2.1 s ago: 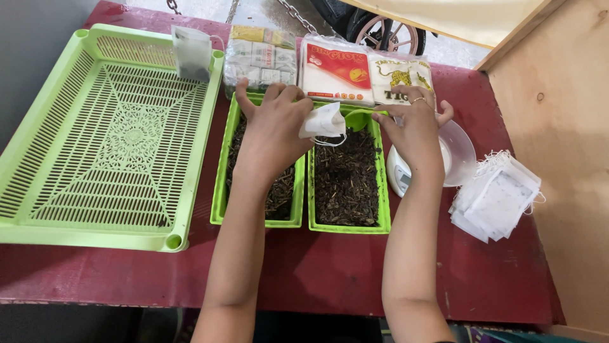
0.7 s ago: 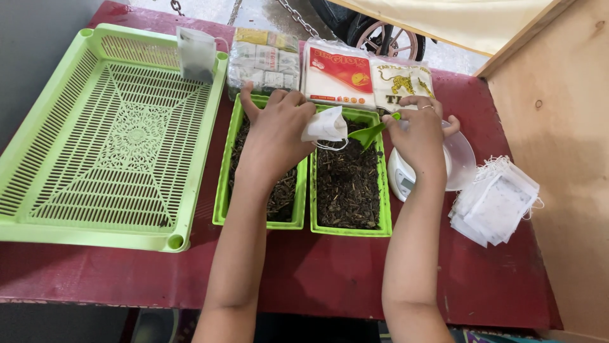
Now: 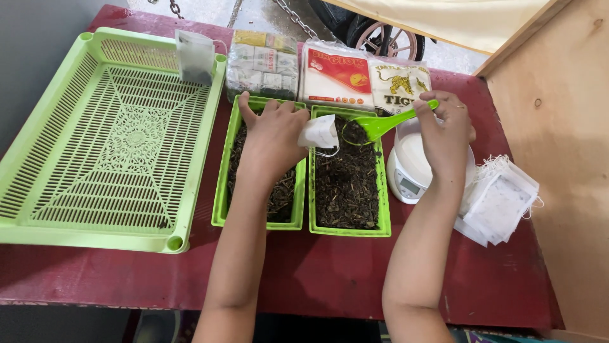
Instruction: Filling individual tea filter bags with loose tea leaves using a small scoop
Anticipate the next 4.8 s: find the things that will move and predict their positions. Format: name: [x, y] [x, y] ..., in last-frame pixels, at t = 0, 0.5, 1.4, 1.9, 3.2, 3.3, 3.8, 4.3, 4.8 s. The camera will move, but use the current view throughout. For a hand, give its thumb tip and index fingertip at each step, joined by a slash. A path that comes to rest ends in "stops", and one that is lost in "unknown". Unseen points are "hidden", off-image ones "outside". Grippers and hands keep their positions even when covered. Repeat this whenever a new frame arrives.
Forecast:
white drawstring tea filter bag: [319, 132] [333, 139] [332, 129] [333, 124] [338, 116] [341, 116] [351, 119] [351, 111] [361, 92]
green plastic scoop: [390, 122] [389, 122] [375, 114] [393, 98] [367, 146] stops
left hand: [298, 146]/[301, 128] [320, 160]/[317, 139] [327, 148]/[317, 124] [330, 146]/[319, 130] [340, 135]/[325, 118] [347, 138]/[330, 118] [348, 152]/[334, 126] [349, 144]/[344, 125] [343, 135]/[331, 131]
right hand: [419, 105]/[415, 115] [419, 103]/[418, 114] [402, 117]/[398, 107] [437, 108]/[428, 97] [344, 130]/[351, 118] [351, 119]/[354, 119] [378, 111]/[379, 106] [355, 130]/[354, 120] [359, 123]/[357, 116]

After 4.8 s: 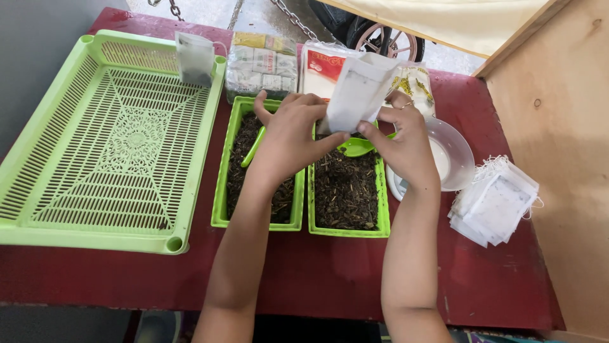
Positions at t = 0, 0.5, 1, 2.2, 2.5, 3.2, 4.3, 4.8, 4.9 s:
white drawstring tea filter bag: [359, 93] [355, 93] [359, 98] [358, 112] [361, 107] [362, 119] [355, 133] [333, 127] [333, 129]
left hand: [341, 136]/[330, 132] [346, 138]/[341, 125] [338, 133]/[332, 132] [342, 132]/[340, 127] [338, 142]/[336, 131] [338, 135]/[338, 133] [343, 118]/[342, 117] [321, 110]/[321, 110] [322, 110]/[321, 110]
right hand: [357, 124]/[355, 117] [353, 132]/[349, 113] [351, 137]/[345, 122] [352, 124]/[348, 118] [353, 120]/[352, 115] [365, 117]/[364, 109] [344, 125]/[357, 118] [355, 121]/[346, 101] [354, 122]/[344, 101]

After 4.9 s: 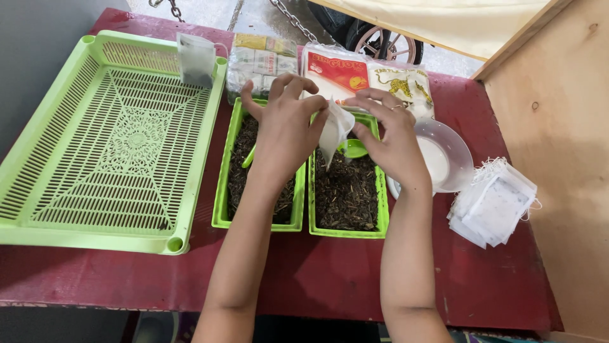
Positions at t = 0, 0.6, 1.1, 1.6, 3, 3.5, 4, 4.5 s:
green plastic scoop: [360, 148] [360, 148] [360, 148] [360, 148] [372, 146] [372, 146] [375, 139] [380, 126]
left hand: [323, 112]/[323, 112] [328, 119]/[327, 118] [339, 134]/[337, 123] [330, 125]/[329, 124] [323, 150]/[317, 133] stops
right hand: [355, 123]/[346, 102] [346, 130]/[346, 121] [348, 128]/[346, 126] [352, 129]/[351, 124] [382, 140]/[387, 128] [389, 136]/[391, 133] [387, 137]/[388, 133] [383, 126]/[379, 123]

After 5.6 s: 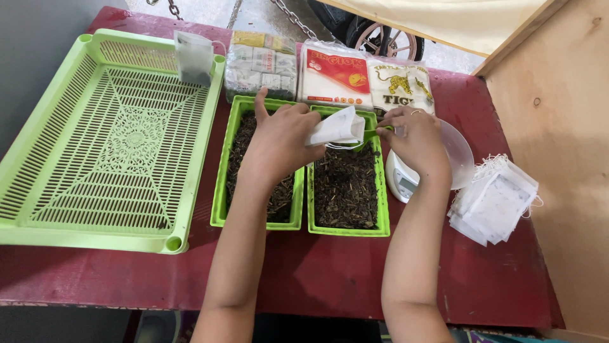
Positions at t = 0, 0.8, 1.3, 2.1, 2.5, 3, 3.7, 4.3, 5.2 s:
white drawstring tea filter bag: [336, 128] [336, 129] [336, 131] [334, 132] [327, 134] [326, 139] [330, 131] [322, 120] [336, 115]
green plastic scoop: [371, 134] [377, 129] [374, 136] [376, 134] [388, 126] [393, 125] [376, 114] [388, 112] [369, 142]
left hand: [325, 148]/[314, 132] [325, 149]/[312, 134] [323, 149]/[314, 134] [324, 152]/[310, 139] [315, 157]/[302, 141] [311, 162]/[297, 145] [322, 153]/[310, 140] [310, 143]/[299, 134] [328, 139]/[316, 123]
right hand: [378, 131]/[377, 130] [392, 119]/[391, 120] [386, 124]/[385, 125] [391, 119]/[389, 124] [415, 108]/[412, 108] [424, 106]/[418, 112] [406, 113]/[399, 108] [415, 105]/[415, 106] [361, 132]/[362, 114]

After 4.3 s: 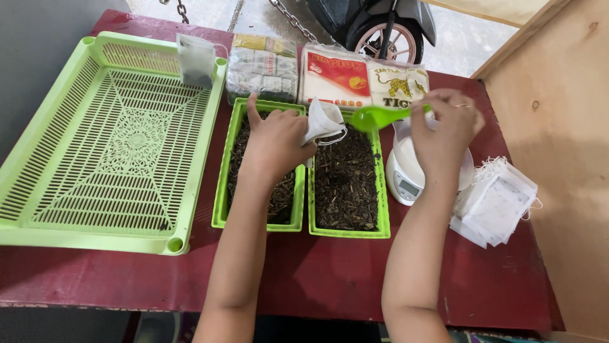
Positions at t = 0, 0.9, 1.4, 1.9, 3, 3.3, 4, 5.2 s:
white drawstring tea filter bag: [323, 122] [337, 118] [350, 122] [354, 127] [359, 115] [356, 105] [362, 98] [367, 104]
green plastic scoop: [388, 114] [368, 145] stops
left hand: [311, 145]/[300, 136] [328, 141]/[317, 126] [355, 148]/[332, 109] [340, 122]/[342, 113] [345, 148]/[339, 131] [344, 140]/[341, 125] [345, 133]/[342, 133] [344, 145]/[342, 129]
right hand: [415, 108]/[415, 109] [362, 134]/[362, 116] [367, 121]/[370, 116] [373, 115]/[374, 113] [395, 108]/[387, 96] [357, 148]/[362, 136] [360, 135]/[367, 124] [371, 126]/[365, 111]

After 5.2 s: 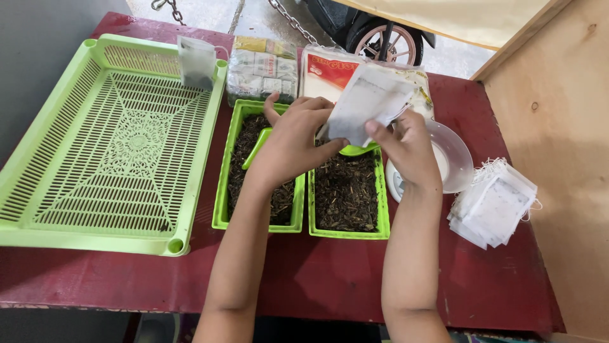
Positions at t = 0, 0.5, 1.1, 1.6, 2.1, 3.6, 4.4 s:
white drawstring tea filter bag: [367, 105] [368, 109] [372, 108] [370, 105] [372, 122] [356, 131] [352, 134]
left hand: [344, 146]/[342, 130] [342, 143]/[334, 138] [350, 128]/[343, 123] [351, 143]/[346, 132] [358, 146]/[355, 130] [342, 126]/[347, 120] [347, 122]/[339, 116]
right hand: [371, 127]/[365, 113] [363, 125]/[362, 107] [362, 123]/[363, 108] [375, 117]/[370, 112] [355, 123]/[366, 96] [387, 115]/[363, 112] [359, 125]/[368, 119]

